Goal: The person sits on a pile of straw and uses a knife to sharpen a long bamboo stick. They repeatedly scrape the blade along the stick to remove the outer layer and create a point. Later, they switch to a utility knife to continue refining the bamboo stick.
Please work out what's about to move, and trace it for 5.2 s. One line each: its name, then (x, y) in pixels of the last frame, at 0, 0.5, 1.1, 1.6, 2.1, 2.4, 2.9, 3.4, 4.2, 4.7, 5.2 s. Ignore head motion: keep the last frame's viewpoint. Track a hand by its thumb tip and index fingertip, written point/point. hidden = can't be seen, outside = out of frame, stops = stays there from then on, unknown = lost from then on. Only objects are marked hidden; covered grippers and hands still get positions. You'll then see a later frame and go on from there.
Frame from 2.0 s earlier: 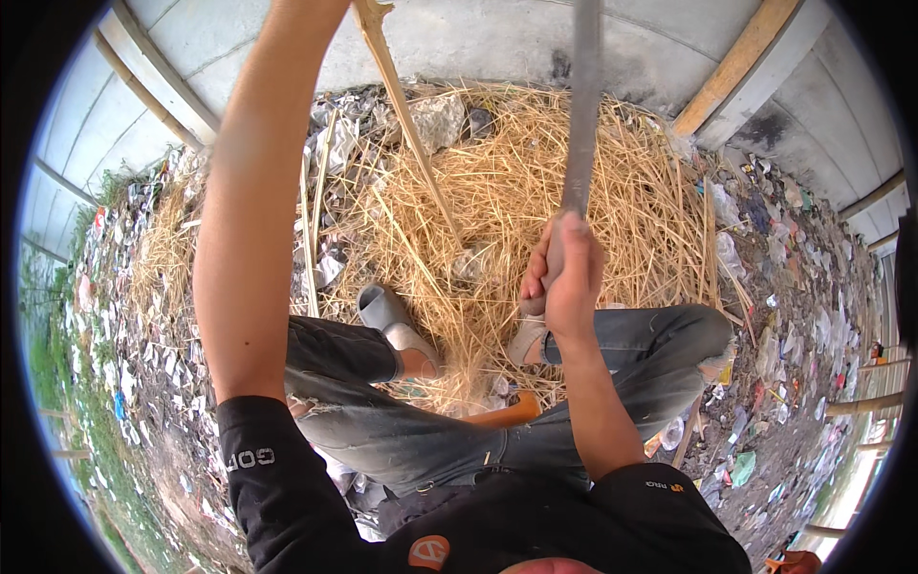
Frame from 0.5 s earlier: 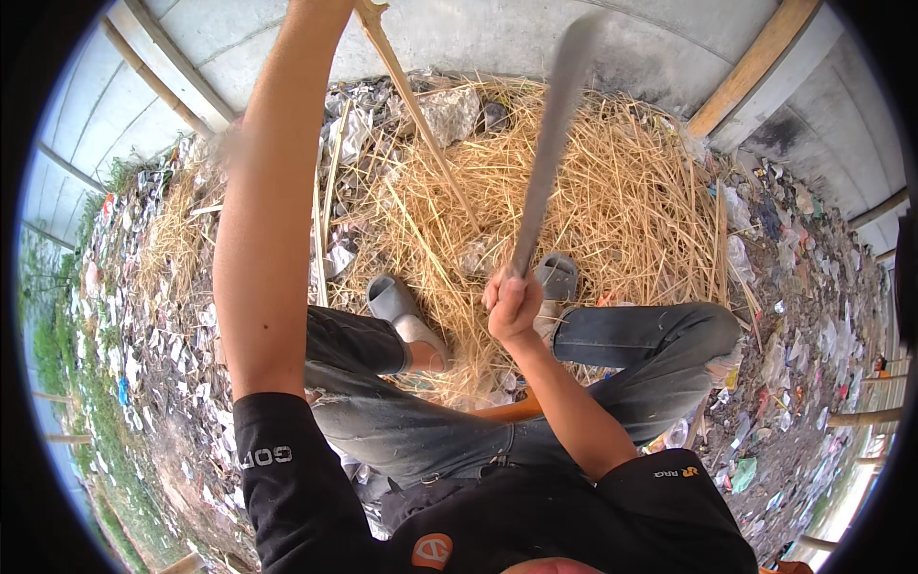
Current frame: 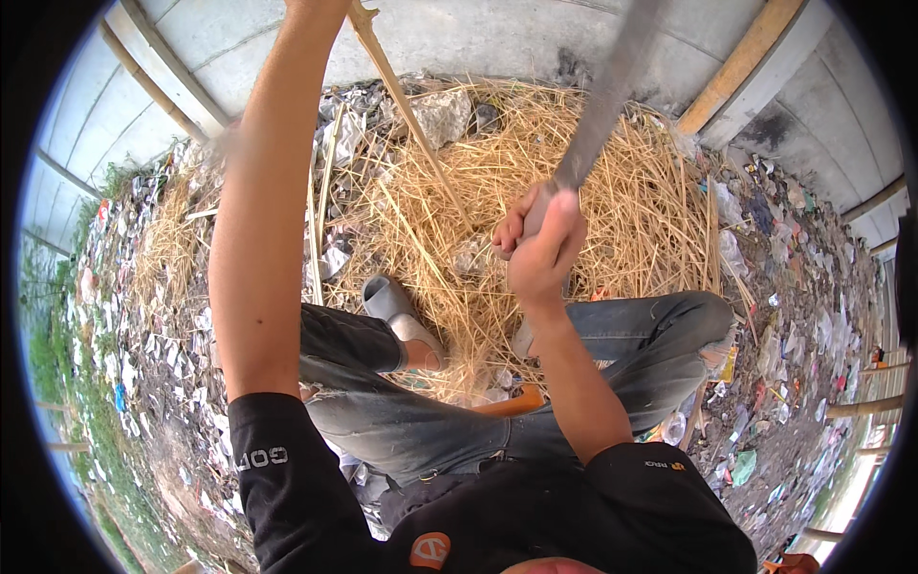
long split bamboo stick: (402, 103) (394, 90) (414, 87) (415, 88) (387, 57) (374, 53) (426, 51) (421, 53) (405, 47) (408, 42) (390, 42)
long machete-style knife: (591, 132) (544, 124) (585, 135) (575, 149) (506, 204) (505, 209) (642, 135) (860, 215) (715, 157) (668, 172) (642, 212)
right hand: (560, 198)/(518, 222) (547, 181)/(526, 217) (573, 197)/(543, 225) (564, 208)/(543, 235) (509, 257)/(509, 282) (514, 258)/(507, 287) (671, 269)/(604, 285) (783, 308)/(681, 304) (728, 236)/(678, 275) (715, 246)/(691, 300) (693, 231)/(685, 297)

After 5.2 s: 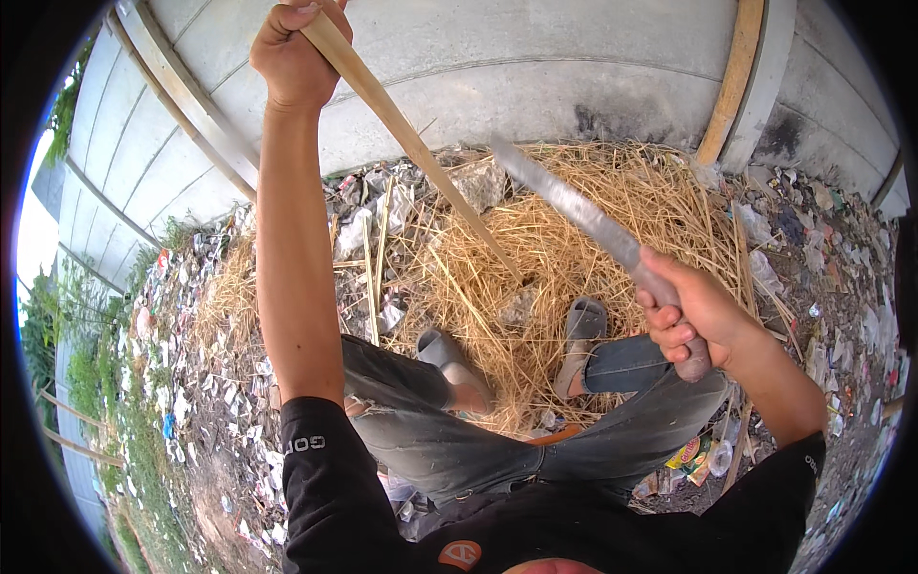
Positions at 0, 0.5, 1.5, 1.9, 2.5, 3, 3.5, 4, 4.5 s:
long split bamboo stick: (404, 135) (409, 146) (372, 169) (371, 167) (383, 159) (429, 144) stops
long machete-style knife: (602, 232) (586, 270) (579, 255) (564, 276) (567, 285) (814, 164) (795, 189) (797, 215) (820, 231)
left hand: (247, 34)/outside (281, 9)/outside (241, 58)/outside (251, 59)/outside (268, 21)/outside outside outside (260, 8)/outside (317, 0)/outside
right hand: (650, 238)/(656, 296) (627, 268)/(642, 325) (657, 248)/(675, 325) (619, 288)/(640, 350) (610, 300)/(626, 348) (776, 226)/(713, 274) (745, 274)/(684, 299) (753, 316)/(678, 313) (750, 310)/(669, 303)

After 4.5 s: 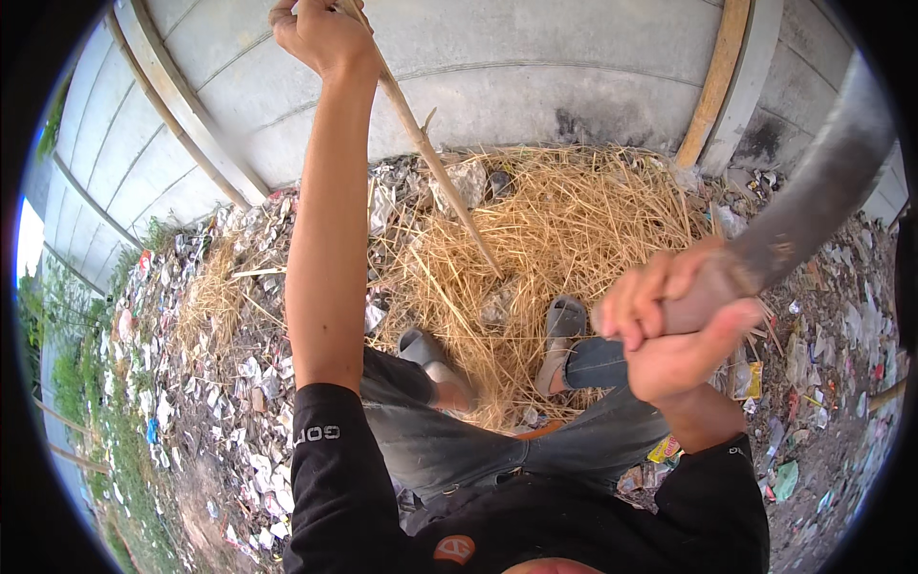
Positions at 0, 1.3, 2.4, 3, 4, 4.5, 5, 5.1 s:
long split bamboo stick: (417, 136) (435, 141) (398, 136) (382, 142) (404, 135) (400, 146) (364, 171) (355, 180)
long machete-style knife: (796, 222) (517, 255) (541, 262) (551, 235) (470, 241) (445, 238) (496, 282) (495, 292)
left hand: outside outside (291, 23)/(280, 5) (281, 39)/(281, 5) outside (297, 18)/(311, 17) (243, 90)/(268, 70) (269, 130)/(296, 101)
right hand: (731, 295)/(655, 291) (545, 295)/(548, 330) (571, 293)/(577, 337) (586, 275)/(586, 319) (501, 316)/(508, 332) (457, 307)/(465, 332) (502, 321)/(509, 352) (500, 327)/(509, 359)

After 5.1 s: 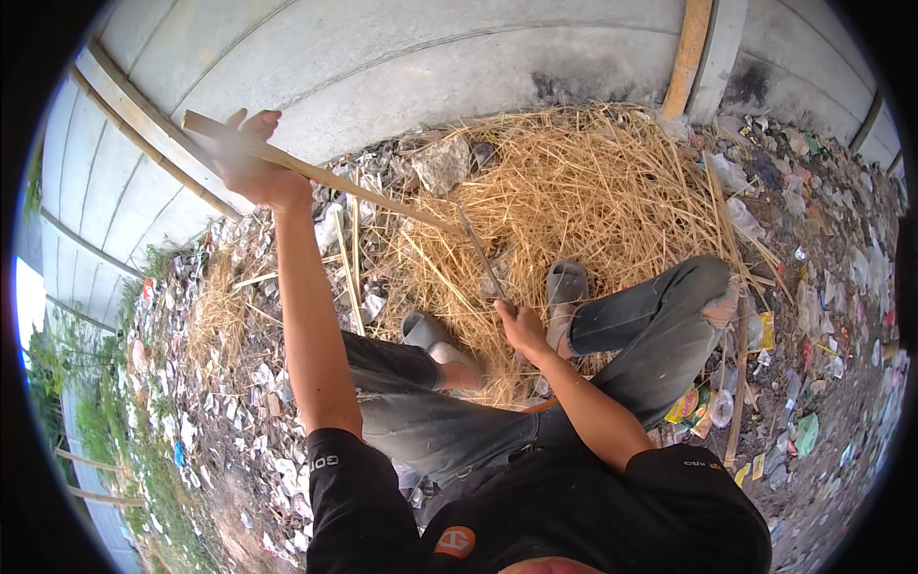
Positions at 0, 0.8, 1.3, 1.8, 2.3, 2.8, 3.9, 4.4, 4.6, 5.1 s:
long split bamboo stick: (321, 177) (324, 209) (361, 187) (380, 179) (382, 187) (368, 194) (347, 207) (318, 206) (330, 223) (389, 201)
long machete-style knife: (488, 265) (524, 282) (510, 278) (483, 285) (477, 301) (466, 264) (458, 258) (459, 136) (490, 182) (552, 203)
left hand: (228, 146)/(252, 112) (131, 162)/(178, 157) (265, 101)/(296, 124) (269, 89)/(300, 106) (284, 80)/(310, 99) (268, 100)/(292, 120) (239, 141)/(266, 157) (243, 169)/(276, 176) (271, 194)/(302, 197) (323, 138)/(355, 162)
right hand: (498, 301)/(511, 332) (526, 299)/(517, 312) (507, 299)/(514, 322) (495, 303)/(503, 327) (488, 315)/(496, 341) (489, 303)/(490, 321) (478, 302)/(488, 318) (443, 203)/(441, 215) (497, 241)/(499, 261) (557, 251)/(554, 280)

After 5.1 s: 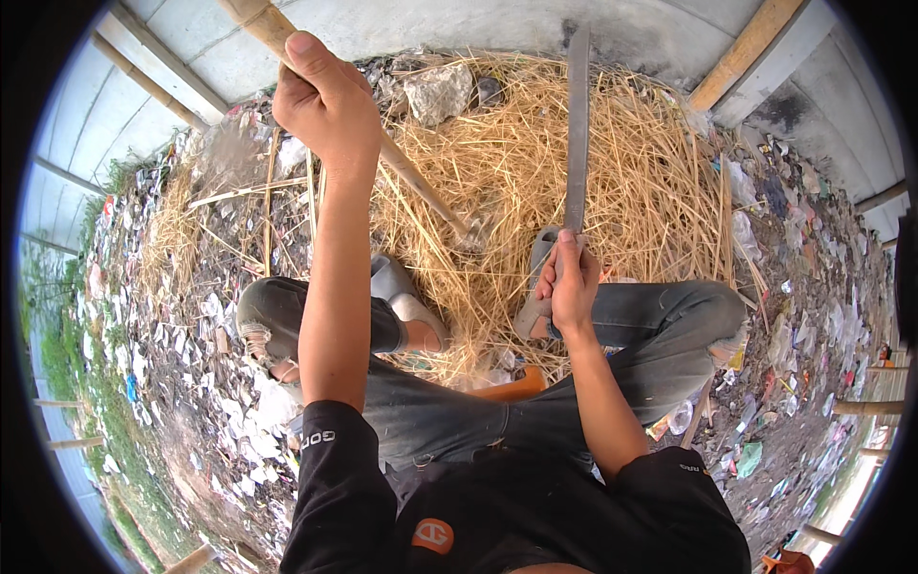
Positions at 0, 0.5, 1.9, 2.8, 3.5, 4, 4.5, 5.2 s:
long split bamboo stick: (376, 141) (416, 107) (393, 16) (345, 107) (407, 101) (418, 106) (424, 91) (338, 105)
long machete-style knife: (577, 175) (568, 195) (517, 244) (547, 178) (502, 231) (516, 282) (545, 167) (512, 274)
left hand: (290, 37)/(335, 77) (343, 18)/(380, 64) outside/(413, 13) (261, 55)/(304, 66) (342, 22)/(375, 43) (366, 32)/(397, 54) (358, 21)/(399, 42) (215, 50)/(264, 60)
right hand: (570, 234)/(557, 265) (558, 249)/(548, 278) (505, 291)/(516, 300) (515, 250)/(508, 271) (519, 273)/(515, 304) (526, 310)/(524, 339) (557, 222)/(544, 260) (514, 300)/(510, 328)

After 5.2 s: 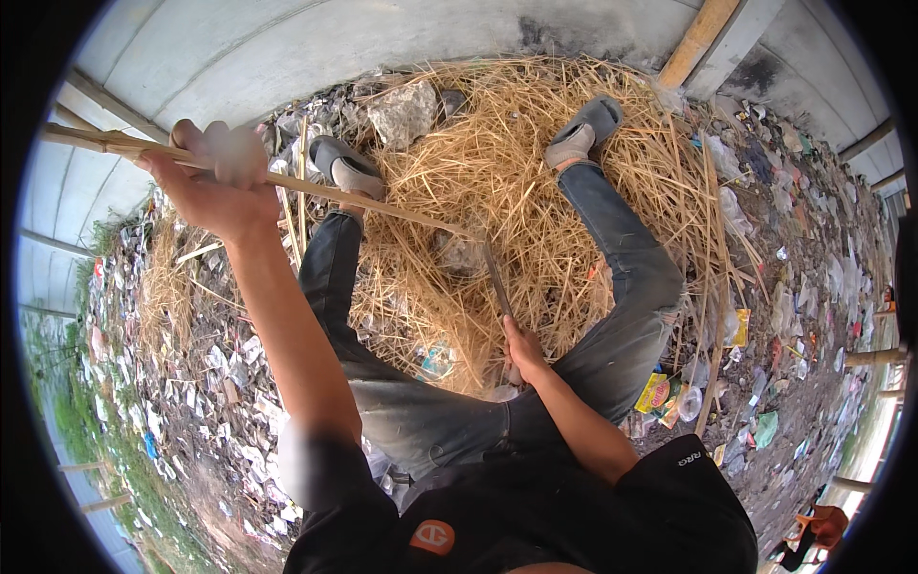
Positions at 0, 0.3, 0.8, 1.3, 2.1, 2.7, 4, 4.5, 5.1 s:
long split bamboo stick: (284, 181) (317, 159) (380, 130) (379, 150) (348, 170) (364, 137) (393, 125) (386, 119) (404, 108)
long machete-style knife: (501, 291) (504, 290) (582, 209) (660, 206) (492, 265) (528, 207) (654, 159) (564, 186) (520, 244)
left hand: (148, 155)/(199, 152) (225, 129)/(293, 136) (310, 63)/(359, 100) (297, 95)/(355, 119) (262, 124)/(326, 144) (270, 97)/(339, 121) (330, 65)/(372, 99) (295, 71)/(360, 106) (308, 60)/(380, 105)
right hand: (506, 317)/(507, 344) (509, 314)/(507, 339) (539, 300)/(527, 326) (573, 300)/(548, 315) (516, 322)/(514, 350) (547, 261)/(539, 297) (609, 250)/(575, 277) (565, 255)/(555, 276) (537, 287)/(532, 320)

